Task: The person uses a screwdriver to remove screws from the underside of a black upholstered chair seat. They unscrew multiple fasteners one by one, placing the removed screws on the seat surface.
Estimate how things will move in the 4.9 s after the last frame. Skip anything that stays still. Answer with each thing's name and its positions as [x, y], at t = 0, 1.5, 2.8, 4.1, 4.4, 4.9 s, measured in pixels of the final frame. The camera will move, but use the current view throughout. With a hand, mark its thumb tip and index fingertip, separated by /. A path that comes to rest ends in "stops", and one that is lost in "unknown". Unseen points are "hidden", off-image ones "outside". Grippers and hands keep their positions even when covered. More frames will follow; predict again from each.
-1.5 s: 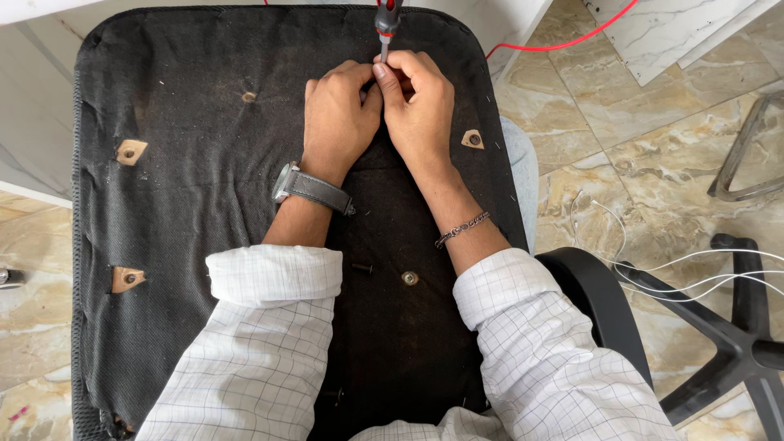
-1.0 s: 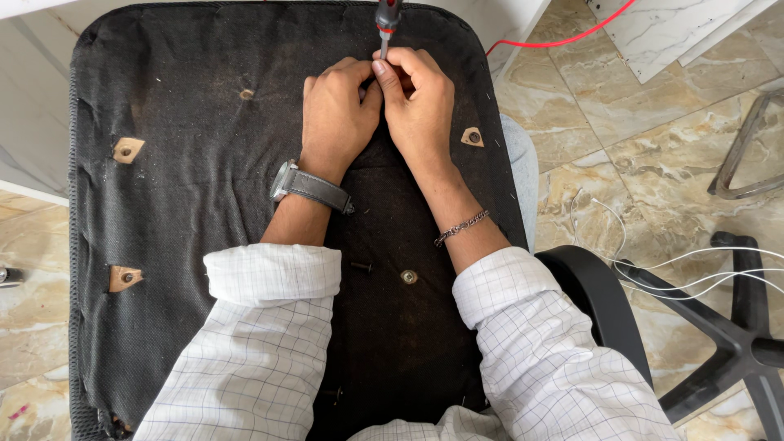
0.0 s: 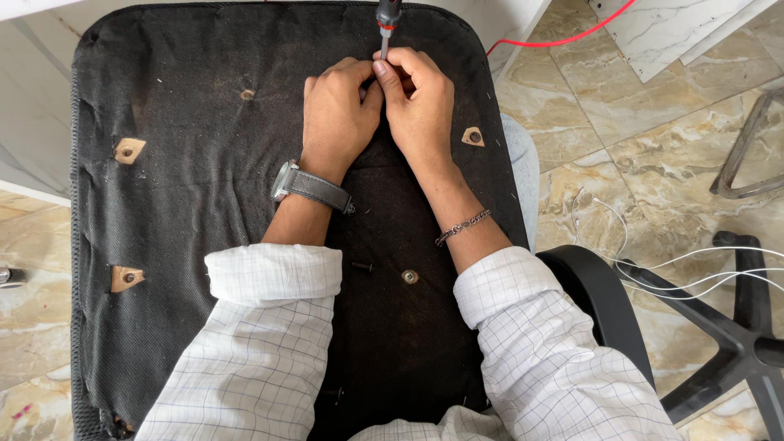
red and gray screwdriver: [388, 15] [390, 14] [411, 24] [406, 38] [406, 40] [395, 35]

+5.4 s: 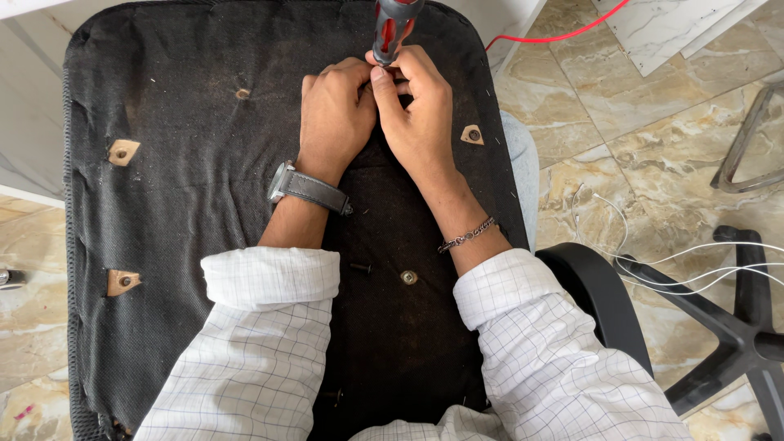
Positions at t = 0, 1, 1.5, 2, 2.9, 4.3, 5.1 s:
right hand: [375, 68]/[367, 58] [378, 61]/[371, 57] [378, 63]/[371, 55] [378, 62]/[373, 55] [377, 63]/[377, 61] [373, 66]/[373, 56] [371, 64]/[379, 68]

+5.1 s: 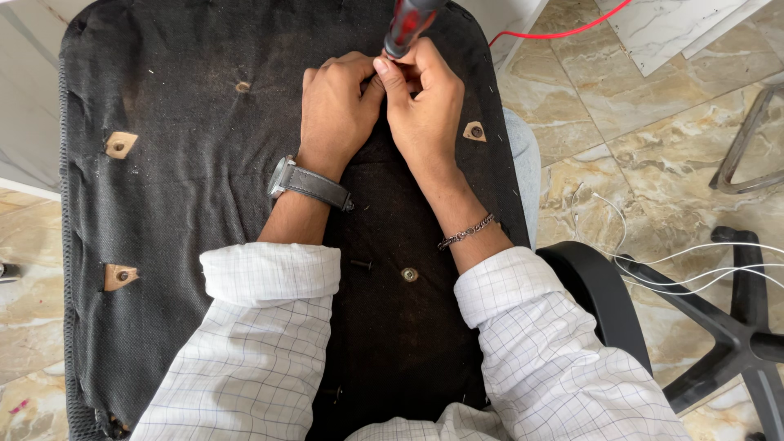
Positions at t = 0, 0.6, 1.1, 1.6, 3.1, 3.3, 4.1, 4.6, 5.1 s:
red and gray screwdriver: [405, 28] [401, 26] [401, 24] [400, 22] [412, 30] [407, 27] [409, 43] [420, 39] [413, 39]
right hand: [377, 58]/[385, 63] [383, 58]/[376, 50] [379, 59]/[377, 51] [379, 59]/[376, 47] [378, 61]/[382, 54] [382, 60]/[380, 53] [386, 64]/[398, 70] [388, 63]/[397, 65] [385, 64]/[393, 65]

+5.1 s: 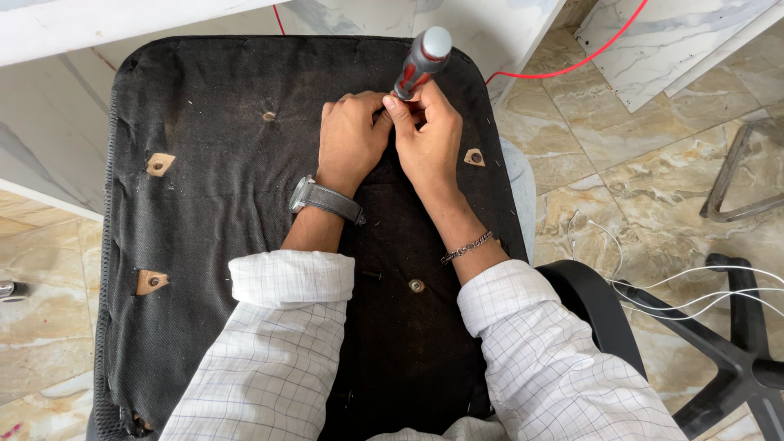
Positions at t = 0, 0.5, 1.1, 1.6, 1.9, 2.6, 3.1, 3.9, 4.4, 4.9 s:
red and gray screwdriver: [414, 75] [423, 77] [426, 78] [424, 68] [426, 78] [421, 71] [426, 72] [436, 77] [429, 63] [434, 69]

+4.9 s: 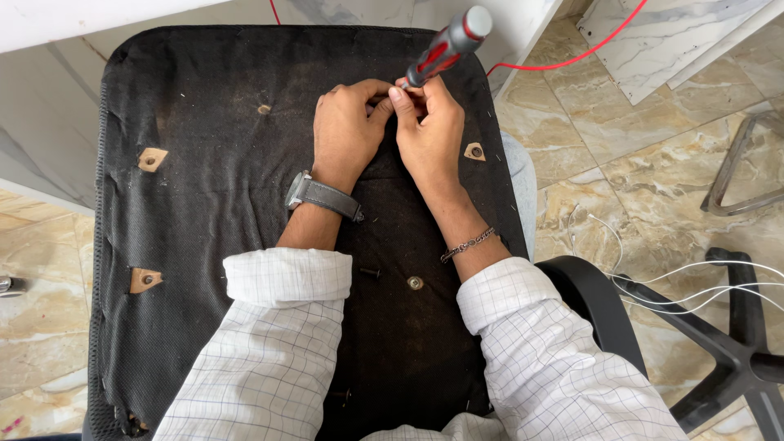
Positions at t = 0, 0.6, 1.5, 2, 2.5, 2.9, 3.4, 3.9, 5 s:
red and gray screwdriver: [431, 61] [425, 50] [423, 50] [421, 57] [425, 57] [420, 50] stops

